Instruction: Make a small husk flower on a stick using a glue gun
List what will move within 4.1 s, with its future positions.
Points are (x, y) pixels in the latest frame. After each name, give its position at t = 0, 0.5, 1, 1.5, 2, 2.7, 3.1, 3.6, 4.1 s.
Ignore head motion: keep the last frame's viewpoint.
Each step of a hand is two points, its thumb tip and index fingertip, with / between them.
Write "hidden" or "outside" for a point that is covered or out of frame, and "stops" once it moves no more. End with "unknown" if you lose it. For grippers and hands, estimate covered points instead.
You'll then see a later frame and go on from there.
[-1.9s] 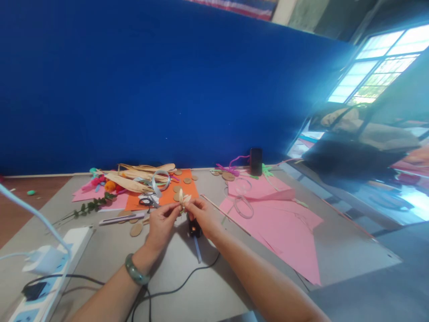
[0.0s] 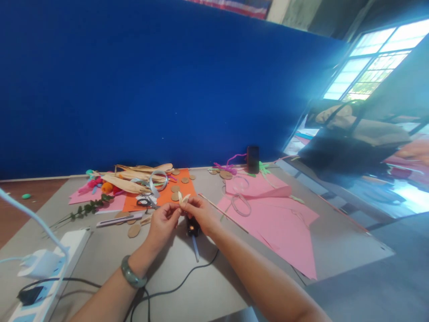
left hand: (183, 208)/(182, 210) (183, 208)/(184, 207) (182, 205)/(178, 204) (181, 205)/(176, 202) (181, 206)/(178, 204) (183, 206)/(182, 207) (181, 206)/(181, 206) stops

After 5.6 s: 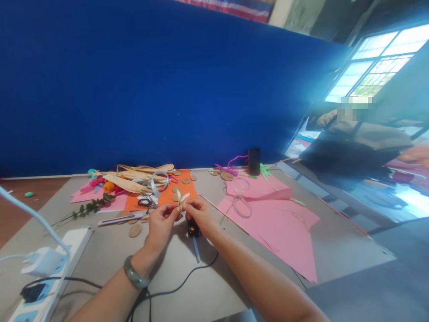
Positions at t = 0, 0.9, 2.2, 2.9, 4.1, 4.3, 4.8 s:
right hand: (183, 204)/(182, 208) (184, 204)/(182, 208) (185, 201)/(183, 207) (185, 202)/(184, 208) (185, 202)/(185, 207) (186, 201)/(186, 206) (190, 197)/(191, 204)

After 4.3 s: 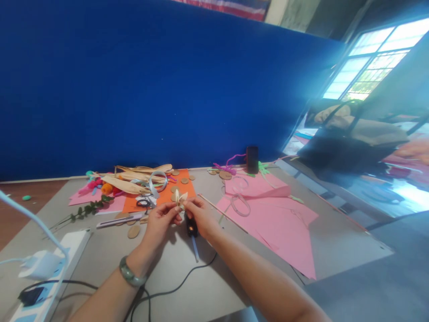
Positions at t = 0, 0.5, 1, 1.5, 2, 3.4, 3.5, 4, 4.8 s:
black hot glue gun: (192, 226) (192, 226) (192, 226) (192, 226) (192, 226) hidden hidden (198, 206) (198, 209)
small pale husk petal: (181, 216) (177, 215) (180, 209) (175, 239) (171, 238) stops
right hand: (184, 201)/(184, 206) (188, 197)/(189, 204) (184, 204)/(188, 212) (179, 236)/(178, 239) (208, 220)/(205, 213) unknown

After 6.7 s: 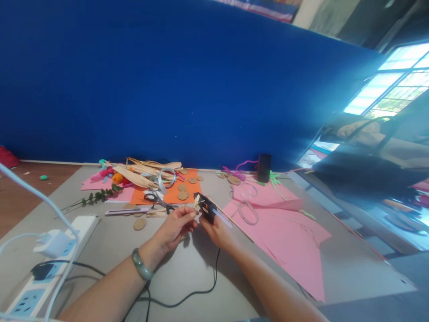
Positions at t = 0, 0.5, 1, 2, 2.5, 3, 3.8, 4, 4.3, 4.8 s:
black hot glue gun: (208, 208) (222, 199) (210, 210) (223, 202) (215, 208) (222, 206) (207, 215) stops
left hand: (198, 213)/(194, 215) (195, 212)/(192, 213) (192, 209)/(189, 209) (198, 214)/(190, 215) (198, 216)/(193, 216) (198, 216)/(193, 215) (190, 208)/(188, 208) stops
right hand: (202, 216)/(198, 213) (212, 205)/(211, 207) (206, 217)/(205, 218) (214, 208)/(212, 211) (202, 216)/(205, 214) (207, 211)/(208, 212) (201, 218)/(200, 218) stops

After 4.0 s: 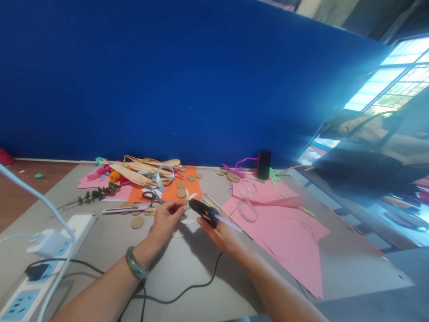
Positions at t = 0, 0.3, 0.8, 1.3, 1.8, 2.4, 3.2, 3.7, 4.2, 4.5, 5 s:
black hot glue gun: (206, 213) (205, 213) (206, 212) (204, 213) (206, 212) (204, 214) (206, 213) (206, 213) (206, 213) (208, 213) (201, 234)
right hand: (199, 216)/(198, 217) (200, 217)/(199, 219) (200, 217)/(199, 219) (199, 217)/(199, 221) (199, 216)/(200, 219) (199, 218)/(199, 220) (199, 217)/(199, 219) (199, 217)/(197, 217) (200, 217)/(198, 217) (201, 217)/(201, 219) (218, 235)/(208, 229)

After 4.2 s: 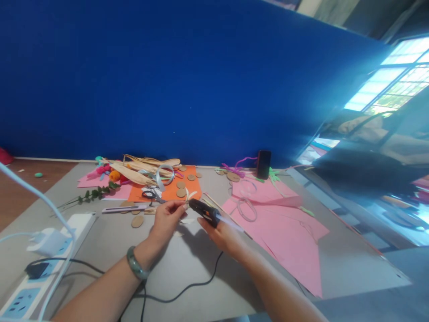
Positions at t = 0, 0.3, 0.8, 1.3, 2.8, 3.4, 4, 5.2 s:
small husk flower on a stick: (188, 197) (188, 195) (184, 193) (195, 201) (199, 208) (199, 208) (201, 210) (195, 202)
black hot glue gun: (206, 212) (208, 212) (201, 233) (199, 239) (202, 243) stops
left hand: (190, 205)/(188, 204) (189, 203)/(187, 203) (186, 200)/(183, 200) (196, 210)/(191, 209) (201, 217)/(198, 217) (201, 217)/(198, 219) (201, 219)/(199, 223) (194, 210)/(191, 209)
right hand: (200, 217)/(198, 216) (201, 216)/(201, 218) (218, 234)/(208, 229) (207, 239)/(201, 223) (199, 211)/(198, 213) (198, 213)/(198, 215) (200, 215)/(200, 218) (199, 211)/(196, 203)

